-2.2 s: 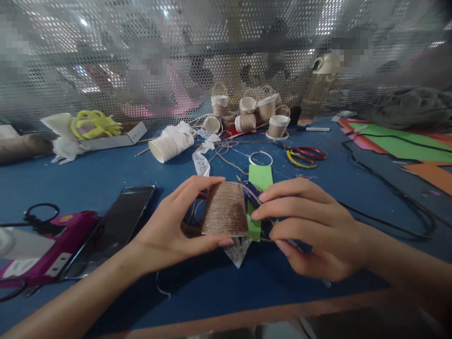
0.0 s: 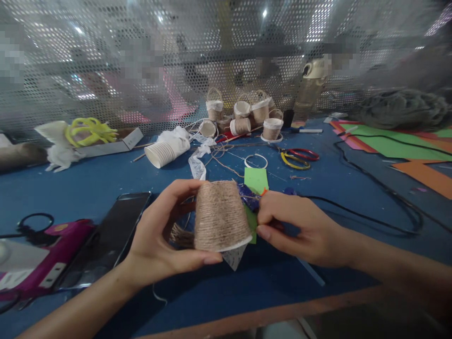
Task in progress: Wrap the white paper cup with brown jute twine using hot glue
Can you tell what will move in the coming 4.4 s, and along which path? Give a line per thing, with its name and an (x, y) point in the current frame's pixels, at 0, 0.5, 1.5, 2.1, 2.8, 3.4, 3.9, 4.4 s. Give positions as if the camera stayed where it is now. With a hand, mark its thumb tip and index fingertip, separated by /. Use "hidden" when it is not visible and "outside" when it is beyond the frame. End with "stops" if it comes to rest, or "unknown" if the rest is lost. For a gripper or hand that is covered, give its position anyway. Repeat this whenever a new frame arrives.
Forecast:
twine-wrapped paper cup: (221, 217) (222, 220) (221, 227) (223, 227) (223, 229) (223, 226) (226, 221) (226, 218)
brown jute twine strand: (256, 224) (255, 227) (255, 235) (257, 231) (256, 234) (255, 233) (258, 232) (251, 231)
left hand: (220, 263)/(205, 187) (219, 266)/(203, 187) (216, 290)/(202, 185) (216, 297)/(202, 186) (221, 297)/(202, 187) (213, 305)/(199, 185) (209, 271)/(207, 177) (224, 261)/(211, 185)
right hand: (258, 227)/(271, 240) (256, 231)/(271, 243) (257, 243)/(276, 254) (259, 237)/(279, 247) (254, 242)/(276, 251) (254, 244)/(273, 252) (256, 246)/(273, 246) (249, 236)/(265, 241)

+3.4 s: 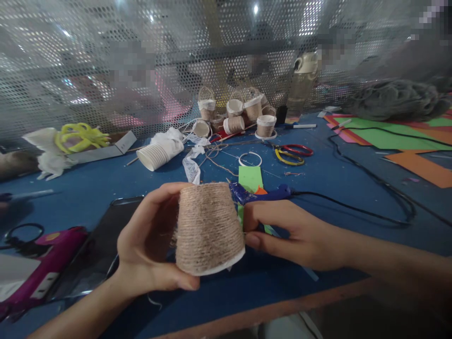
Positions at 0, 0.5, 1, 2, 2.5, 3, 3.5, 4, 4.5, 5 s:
twine-wrapped paper cup: (209, 229) (213, 223) (216, 219) (211, 227) (209, 228) (186, 207) (181, 206) (177, 202) (169, 189) (195, 216)
blue hot glue gun: (258, 195) (258, 195) (258, 195) (258, 195) (258, 195) (258, 195) (257, 202) (267, 198) (273, 173) (304, 186)
brown jute twine strand: (245, 234) (248, 232) (242, 231) (239, 234) (239, 235) (240, 230) (239, 236) (236, 226) (177, 219) (178, 256)
left hand: (200, 310)/(183, 188) (197, 275)/(193, 180) (216, 263)/(198, 188) (224, 271)/(210, 192) (219, 275)/(205, 191) (177, 245)/(171, 173) (166, 231)/(173, 172) (154, 212)/(167, 171) (139, 169)/(169, 170) (188, 222)/(199, 183)
right hand: (244, 245)/(263, 252) (245, 246)/(263, 245) (240, 236)/(257, 241) (240, 241)/(255, 248) (241, 241)/(255, 249) (253, 206)/(246, 209) (274, 206)/(255, 199) (274, 205)/(265, 203) (264, 183)/(268, 183) (269, 192)/(283, 199)

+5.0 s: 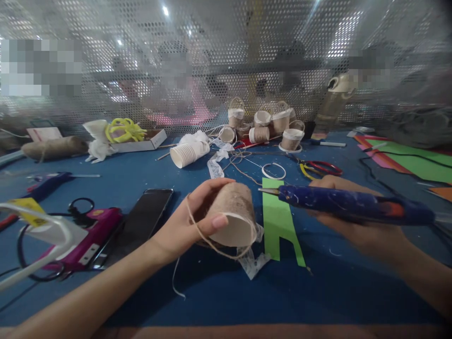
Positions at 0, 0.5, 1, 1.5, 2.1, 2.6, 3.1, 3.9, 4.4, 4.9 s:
twine-wrapped paper cup: (232, 216) (233, 206) (233, 207) (230, 204) (231, 204) (230, 208) (227, 205) stops
blue hot glue gun: (346, 204) (352, 230) (350, 236) (350, 232) (351, 234) (347, 244) (344, 238) (344, 242) (346, 242) (348, 243)
brown jute twine strand: (215, 250) (218, 257) (216, 254) (210, 252) (211, 253) (211, 257) (211, 258) (213, 268) stops
left hand: (231, 220)/(234, 185) (231, 238)/(227, 179) (241, 246)/(229, 178) (240, 246)/(222, 174) (239, 248)/(221, 175) (241, 253)/(223, 173) (237, 256)/(221, 174) (233, 253)/(220, 175) (234, 253)/(225, 177) (235, 252)/(226, 178)
right hand: (304, 205)/(318, 214) (307, 233)/(328, 233) (309, 230)/(331, 233) (315, 223)/(334, 229) (311, 224)/(336, 231) (306, 226)/(330, 236) (309, 227)/(333, 233) (306, 230)/(329, 237) (306, 228)/(331, 235) (309, 230)/(333, 238)

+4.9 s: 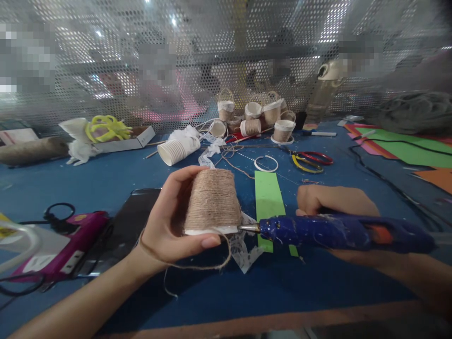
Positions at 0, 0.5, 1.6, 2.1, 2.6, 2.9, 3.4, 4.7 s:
twine-wrapped paper cup: (213, 202) (213, 200) (226, 225) (222, 218) (221, 213) (220, 210) (218, 204) (221, 227)
blue hot glue gun: (338, 232) (336, 231) (329, 217) (300, 195) (276, 199) (276, 205) stops
brown jute twine strand: (194, 268) (195, 267) (201, 278) (198, 275) (198, 270) (197, 266) (195, 251) (246, 228)
left hand: (222, 250)/(211, 172) (218, 244)/(211, 171) (240, 274)/(230, 190) (237, 265)/(229, 187) (240, 252)/(223, 184) (240, 248)/(221, 182) (237, 223)/(216, 179) (236, 273)/(233, 199)
right hand: (300, 221)/(323, 227) (298, 219)/(322, 225) (297, 214)/(311, 217) (287, 200)/(291, 198) (276, 211)/(268, 191) (277, 217)/(265, 194) (275, 219)/(260, 213) (245, 229)/(246, 215)

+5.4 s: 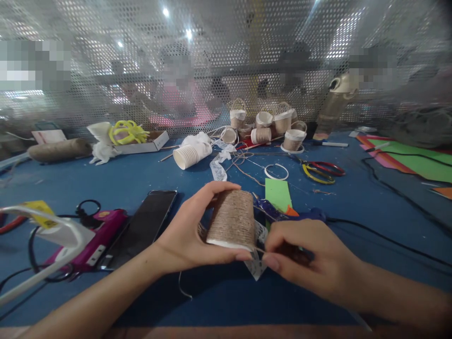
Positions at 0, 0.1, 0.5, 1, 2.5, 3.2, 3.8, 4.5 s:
twine-wrapped paper cup: (232, 220) (232, 220) (231, 217) (233, 223) (233, 230) stops
left hand: (252, 264)/(240, 191) (252, 261)/(238, 189) (254, 256)/(235, 187) (257, 274)/(235, 191) (255, 296)/(231, 186) (262, 294)/(240, 191) (251, 311)/(230, 189) (249, 296)/(237, 192)
right hand: (259, 261)/(274, 266) (263, 270)/(279, 281) (271, 258)/(286, 273) (270, 249)/(284, 267) (262, 257)/(287, 270) (260, 257)/(281, 274) (258, 262)/(276, 278) (256, 269)/(286, 275)

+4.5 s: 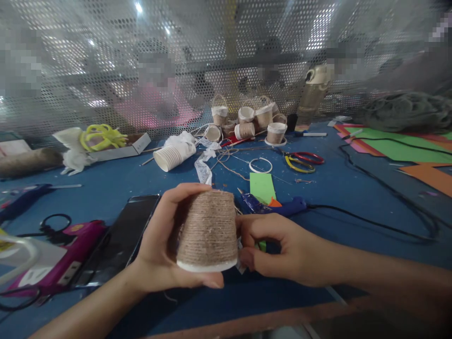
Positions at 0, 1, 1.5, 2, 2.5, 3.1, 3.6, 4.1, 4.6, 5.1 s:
twine-wrapped paper cup: (208, 231) (210, 236) (211, 237) (214, 242) (215, 245) (213, 241) (209, 232) stops
brown jute twine strand: (239, 250) (239, 267) (240, 267) (242, 273) (243, 276) (243, 272) (240, 263) stops
left hand: (225, 294)/(208, 189) (228, 295)/(220, 193) (230, 296)/(221, 196) (232, 303)/(226, 201) (231, 310)/(230, 204) (233, 303)/(227, 202) (219, 307)/(213, 191) (218, 308)/(208, 190) (212, 287)/(213, 188) (213, 288)/(216, 188)
right hand: (235, 265)/(264, 266) (237, 277)/(250, 285) (237, 278)/(238, 286) (236, 284)/(232, 285) (237, 288)/(234, 288) (237, 281)/(237, 289) (243, 271)/(262, 279) (241, 269)/(263, 280) stops

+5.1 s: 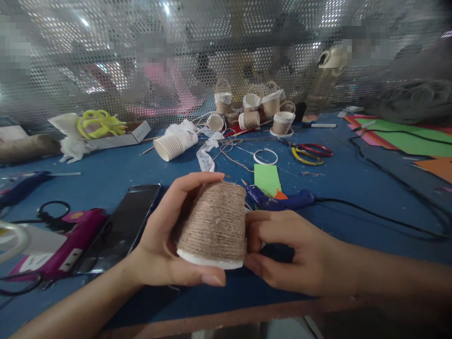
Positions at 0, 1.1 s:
twine-wrapped paper cup: (214, 225) (217, 234)
left hand: (220, 285)/(222, 176) (230, 296)/(230, 170)
right hand: (244, 264)/(270, 276) (246, 274)/(251, 281)

